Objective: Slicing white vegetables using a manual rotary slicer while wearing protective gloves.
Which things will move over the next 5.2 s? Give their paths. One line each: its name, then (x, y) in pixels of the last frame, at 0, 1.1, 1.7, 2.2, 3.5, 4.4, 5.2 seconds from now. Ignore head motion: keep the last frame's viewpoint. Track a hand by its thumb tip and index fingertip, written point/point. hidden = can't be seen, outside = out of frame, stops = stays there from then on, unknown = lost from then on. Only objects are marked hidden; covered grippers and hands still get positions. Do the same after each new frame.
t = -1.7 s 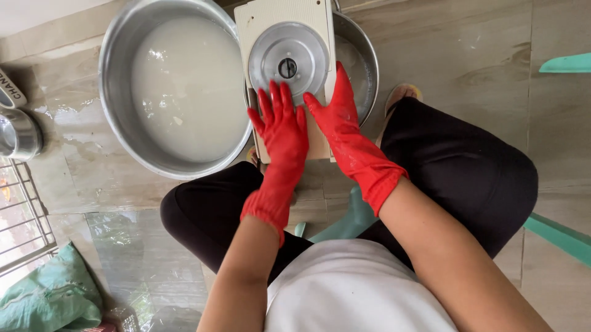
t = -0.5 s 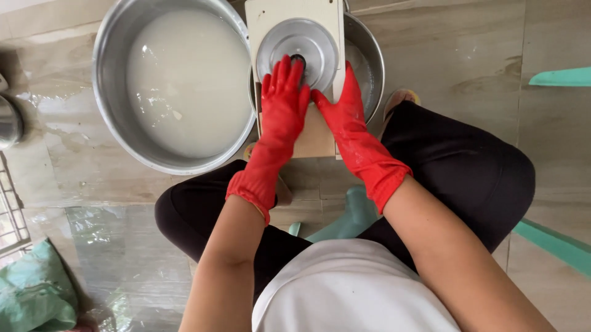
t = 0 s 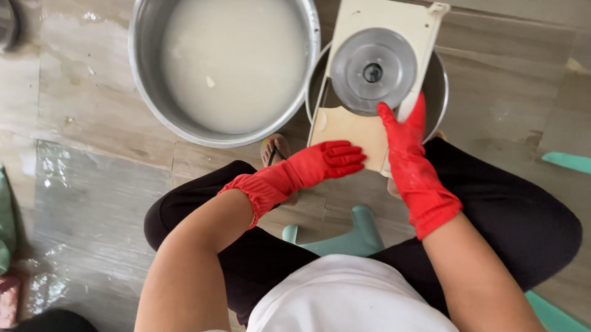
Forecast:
cream rotary slicer with metal disc: (371, 81) (389, 95) (390, 97) (390, 96) (395, 104) (389, 95) (358, 77)
peeled white vegetable: hidden hidden hidden hidden hidden (272, 57) (356, 91)
left hand: (350, 175)/(364, 167) (237, 80)/(226, 72) (269, 38)/(253, 24) (278, 104)/(277, 87) (286, 50)/(270, 29) (283, 66)/(272, 52) (364, 101)/(350, 76)
right hand: (374, 99)/(415, 85) (393, 117)/(421, 93) (395, 117)/(418, 91) (395, 117)/(418, 92) (398, 125)/(424, 99) (394, 116)/(421, 95) (370, 99)/(401, 83)

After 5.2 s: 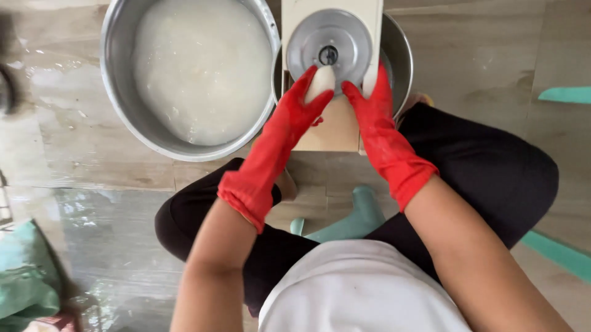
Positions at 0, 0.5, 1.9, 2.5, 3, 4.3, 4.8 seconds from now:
peeled white vegetable: (320, 84) (322, 85) (327, 99) (324, 81) (324, 83) (322, 125) (323, 130)
left hand: (328, 93)/(313, 68) (328, 102)/(310, 74) (332, 113)/(316, 86) (331, 96)/(311, 68) (331, 99)/(312, 70) (328, 135)/(312, 108) (328, 139)/(313, 113)

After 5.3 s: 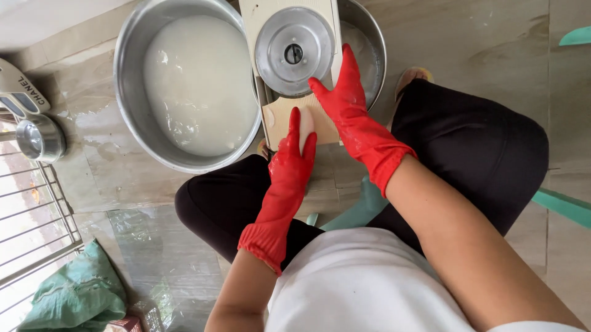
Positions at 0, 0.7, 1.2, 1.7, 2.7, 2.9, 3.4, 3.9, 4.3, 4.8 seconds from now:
peeled white vegetable: (305, 124) (302, 101) (302, 108) (305, 118) (305, 124) (299, 81) (297, 111) (304, 79) (305, 124) (306, 122)
left hand: (312, 133)/(293, 109) (307, 114)/(286, 92) (309, 119)/(290, 95) (312, 128)/(292, 104) (312, 131)/(291, 108) (306, 91)/(282, 68) (299, 118)/(289, 97) (295, 109)/(305, 79) (311, 136)/(295, 113) (312, 132)/(294, 108)

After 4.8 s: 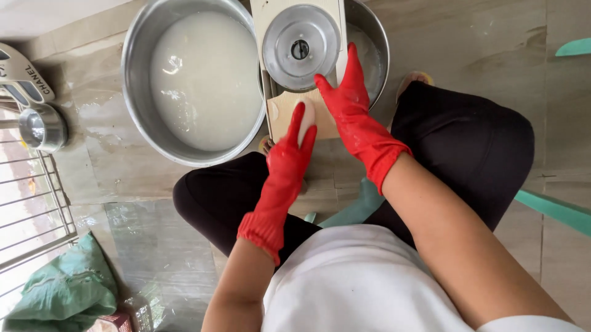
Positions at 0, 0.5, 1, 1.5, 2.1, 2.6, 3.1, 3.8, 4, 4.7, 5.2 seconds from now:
peeled white vegetable: (307, 116) (305, 93) (304, 66) (302, 68) (303, 72) (304, 102) (307, 119) (303, 102) (300, 60) (299, 68) (299, 60)
left hand: (312, 127)/(295, 103) (311, 101)/(294, 79) (311, 76)/(290, 54) (311, 80)/(290, 58) (309, 85)/(289, 62) (310, 113)/(293, 90) (313, 127)/(296, 103) (309, 113)/(294, 91) (307, 69)/(286, 46) (269, 112)/(304, 74) (303, 81)/(301, 56)

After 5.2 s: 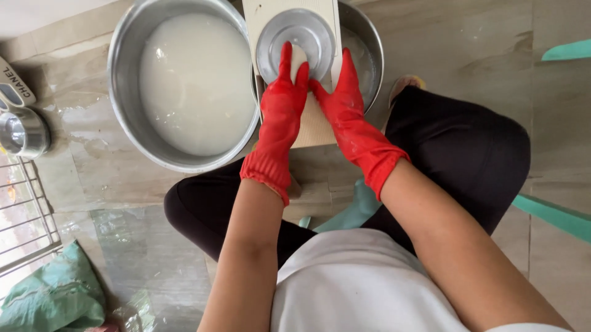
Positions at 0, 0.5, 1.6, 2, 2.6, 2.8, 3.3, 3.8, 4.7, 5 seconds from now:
peeled white vegetable: (297, 61) (300, 82) (301, 103) (301, 65) (305, 112) (305, 115) (294, 63) (308, 117) (301, 73) (300, 93)
left hand: (301, 83)/(299, 57) (306, 91)/(284, 69) (309, 111)/(288, 89) (306, 70)/(290, 53) (311, 117)/(301, 106) (312, 122)/(304, 115) (301, 71)/(295, 68) (317, 124)/(307, 115) (308, 75)/(297, 76) (309, 95)/(298, 97)
right hand: (312, 78)/(350, 50) (311, 80)/(348, 51) (312, 81)/(347, 51) (316, 88)/(350, 60) (326, 128)/(323, 83) (328, 130)/(322, 81) (325, 146)/(318, 83) (332, 147)/(316, 85) (322, 147)/(322, 75) (325, 145)/(315, 72)

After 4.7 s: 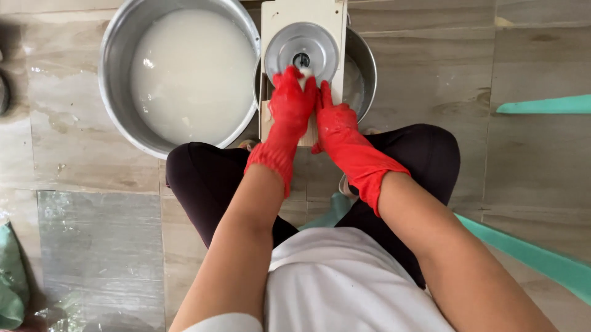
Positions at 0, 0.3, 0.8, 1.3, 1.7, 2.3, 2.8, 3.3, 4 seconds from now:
peeled white vegetable: (305, 77) (301, 94) (304, 63) (304, 65) (296, 112) (297, 117) (299, 99) (304, 64) (301, 86)
left hand: (312, 79)/(300, 78) (310, 97)/(298, 98) (312, 67)/(302, 69) (312, 68)/(302, 74) (307, 107)/(296, 111) (307, 113)/(295, 117) (306, 100)/(296, 105) (310, 67)/(301, 74) (306, 84)/(296, 92)

